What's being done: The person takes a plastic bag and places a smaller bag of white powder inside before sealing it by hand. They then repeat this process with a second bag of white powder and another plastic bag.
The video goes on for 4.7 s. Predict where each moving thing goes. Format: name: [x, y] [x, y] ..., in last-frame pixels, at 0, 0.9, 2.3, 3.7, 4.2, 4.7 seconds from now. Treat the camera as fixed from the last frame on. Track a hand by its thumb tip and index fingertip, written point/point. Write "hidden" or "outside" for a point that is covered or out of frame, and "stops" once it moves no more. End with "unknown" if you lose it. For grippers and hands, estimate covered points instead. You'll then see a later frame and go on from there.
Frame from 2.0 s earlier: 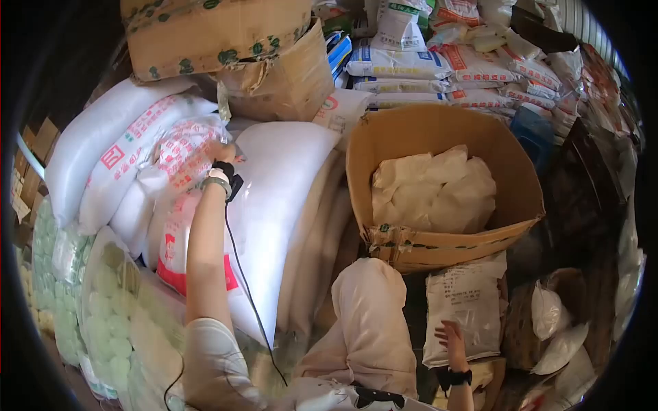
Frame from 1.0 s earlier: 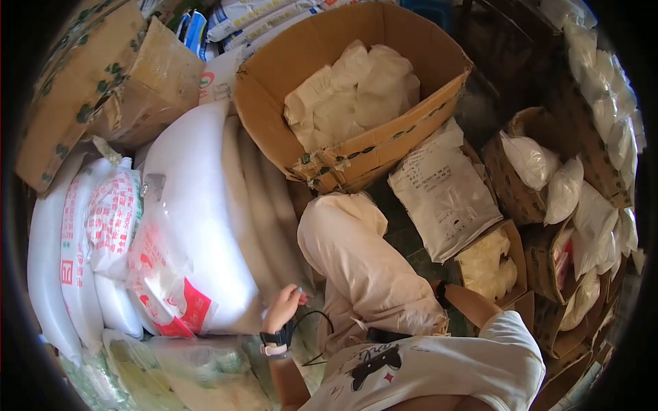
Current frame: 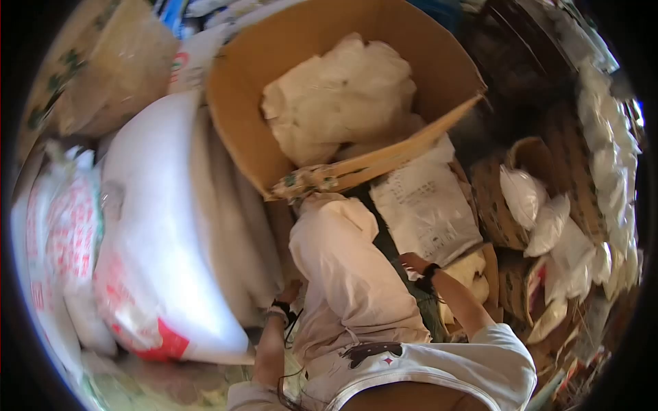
red-printed plastic package of zip bags: [132, 308] [138, 308] [327, 275] [345, 283] [344, 284] [370, 279]
stack of clear zip bags: hidden hidden [331, 282] [356, 290] [353, 291] [378, 287]
left hand: [297, 280]/[298, 279] [122, 317]/[108, 331] [365, 323]/[367, 311] [286, 296]/[295, 287] [286, 296]/[294, 284] [312, 291]/[317, 284]
right hand: [401, 259]/[396, 258] [425, 238]/[412, 250] [381, 268]/[377, 262] [399, 293]/[406, 289] [390, 298]/[398, 289] [422, 306]/[426, 302]

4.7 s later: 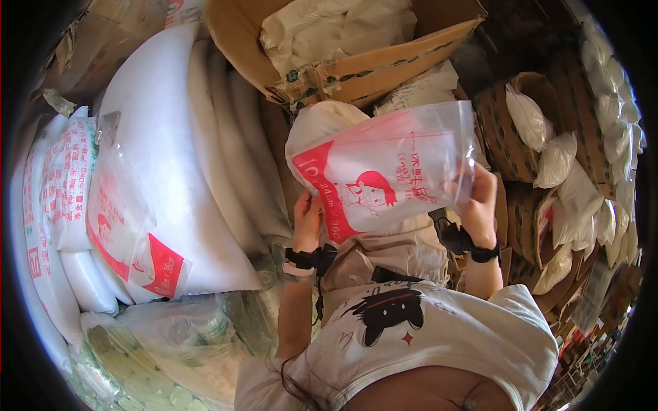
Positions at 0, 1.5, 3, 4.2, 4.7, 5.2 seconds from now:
red-printed plastic package of zip bags: [380, 175] [366, 181] [140, 281] stops
stack of clear zip bags: [391, 173] [536, 144] [344, 154] [354, 167] [346, 173] [342, 173]
left hand: [317, 192]/[322, 185] [306, 198]/[294, 179] [285, 182]/[294, 161] [412, 202]/[391, 179] [371, 198]/[378, 188] [387, 200]/[382, 191]
right hand: [444, 181]/[448, 177] [601, 167]/[621, 159] [381, 182]/[386, 165] [400, 231]/[402, 224] [415, 200]/[415, 179] [401, 202]/[394, 201]

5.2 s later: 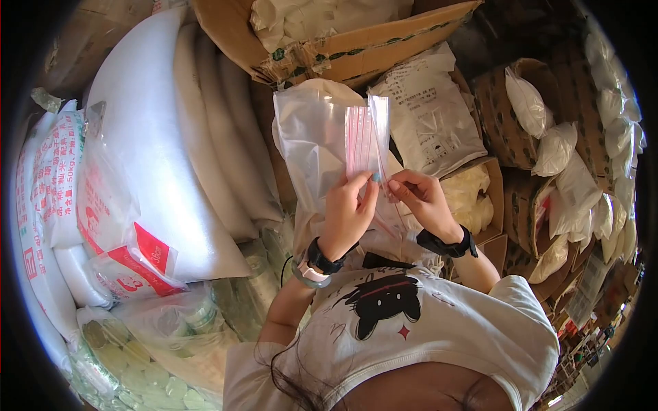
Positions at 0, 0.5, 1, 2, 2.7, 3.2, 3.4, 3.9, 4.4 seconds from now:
clear zip bag: hidden hidden [391, 144] [431, 117] [437, 118] stops
left hand: [377, 183]/[372, 173] [375, 186]/[374, 176] [377, 186]/[376, 178] [358, 171]/[356, 151] [368, 169]/[371, 162] [376, 170]/[374, 169] [369, 171]/[371, 170] [379, 173]/[377, 172] [375, 172]/[374, 177]
right hand: [392, 185]/[385, 183] [392, 183]/[386, 187] [391, 191]/[394, 189] [460, 141]/[459, 141] [386, 172]/[394, 172] [377, 193]/[384, 183] [376, 192]/[385, 184] [379, 193]/[378, 189] [376, 192]/[384, 190]

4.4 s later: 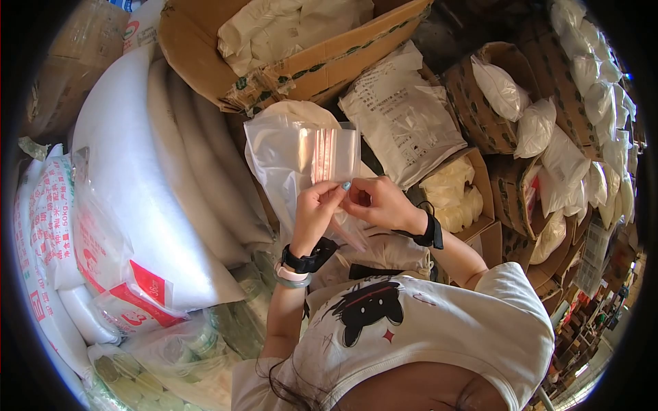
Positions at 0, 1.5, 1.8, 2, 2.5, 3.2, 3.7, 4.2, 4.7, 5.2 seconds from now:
clear zip bag: hidden hidden hidden hidden hidden hidden hidden [355, 157] [349, 168] [400, 126]
left hand: [344, 185]/[345, 190] [348, 193]/[346, 191] [346, 195]/[346, 194] [343, 195]/[342, 194] [346, 193]/[342, 196] [351, 194]/[349, 194] [360, 185]/[352, 190] [361, 185]/[356, 191] [344, 182]/[337, 188] [350, 189]/[359, 182]
right hand: [348, 205]/[357, 202] [356, 200]/[355, 205] [355, 195]/[355, 201] [353, 196]/[352, 200] [351, 203]/[349, 197] [360, 211]/[361, 205] [370, 194]/[377, 190] [367, 190]/[366, 187] [390, 173]/[390, 174] [439, 142]/[436, 145]

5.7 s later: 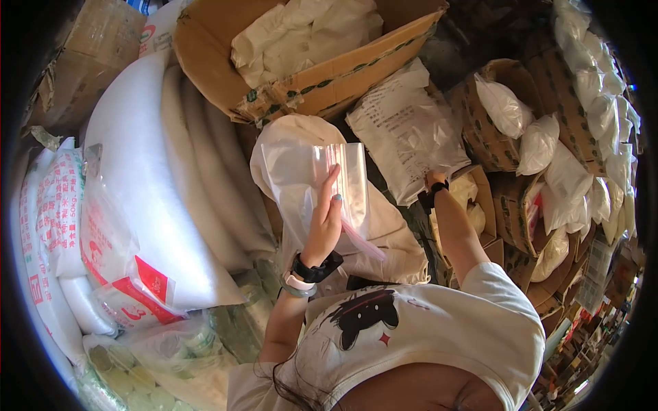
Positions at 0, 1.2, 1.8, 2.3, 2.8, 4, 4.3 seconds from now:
stack of clear zip bags: [314, 190] [314, 193] [313, 192] [313, 191] [315, 193] [58, 304] [108, 276]
clear zip bag: hidden [367, 175] [370, 174] [373, 174] [367, 174] [410, 138] [405, 134]
left hand: [338, 200]/[337, 168] [364, 207]/[354, 206] [363, 208]/[359, 202] [361, 211]/[360, 206] [366, 210]/[364, 209] [103, 341]/[95, 338] [116, 296]/[111, 287]
right hand: [431, 170]/[427, 172] [366, 197]/[372, 192] [368, 199]/[367, 196] [373, 202]/[372, 200] [371, 199]/[373, 202] [458, 151]/[454, 146] [443, 123]/[437, 119]

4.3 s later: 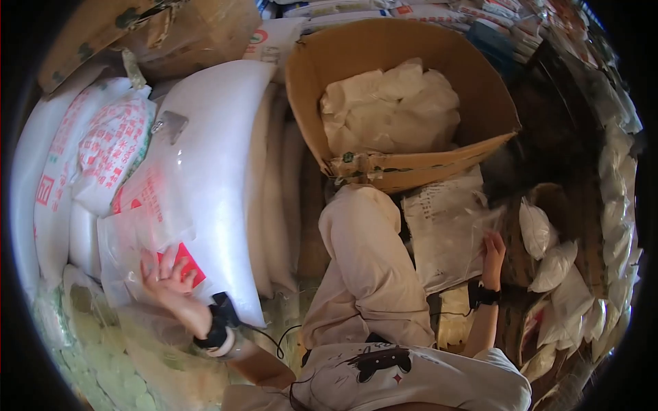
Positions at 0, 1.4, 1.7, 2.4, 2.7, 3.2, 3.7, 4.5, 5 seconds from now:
clear zip bag: [455, 236] [381, 183] [382, 177] [384, 179] [384, 175] [373, 182] [382, 181] [375, 179] [365, 187]
small bag of white powder: [406, 128] [406, 128] [406, 128] [406, 128] [415, 125] [412, 130] [410, 126] [404, 129] [391, 99]
left hand: [151, 268]/[144, 255] [423, 187]/[415, 189] [416, 177]/[409, 180] [417, 177]/[412, 180] [418, 172]/[412, 176] [417, 180]/[410, 182] [418, 179]/[412, 178] [411, 173]/[404, 175] [358, 197]/[364, 197]
right hand: [488, 236]/[484, 232] [421, 128]/[426, 127] [443, 129]/[448, 125] [445, 120]/[446, 121] [440, 126]/[439, 127] [430, 141]/[432, 142] [434, 142]/[436, 143] [425, 148]/[427, 149] [420, 116]/[421, 118]

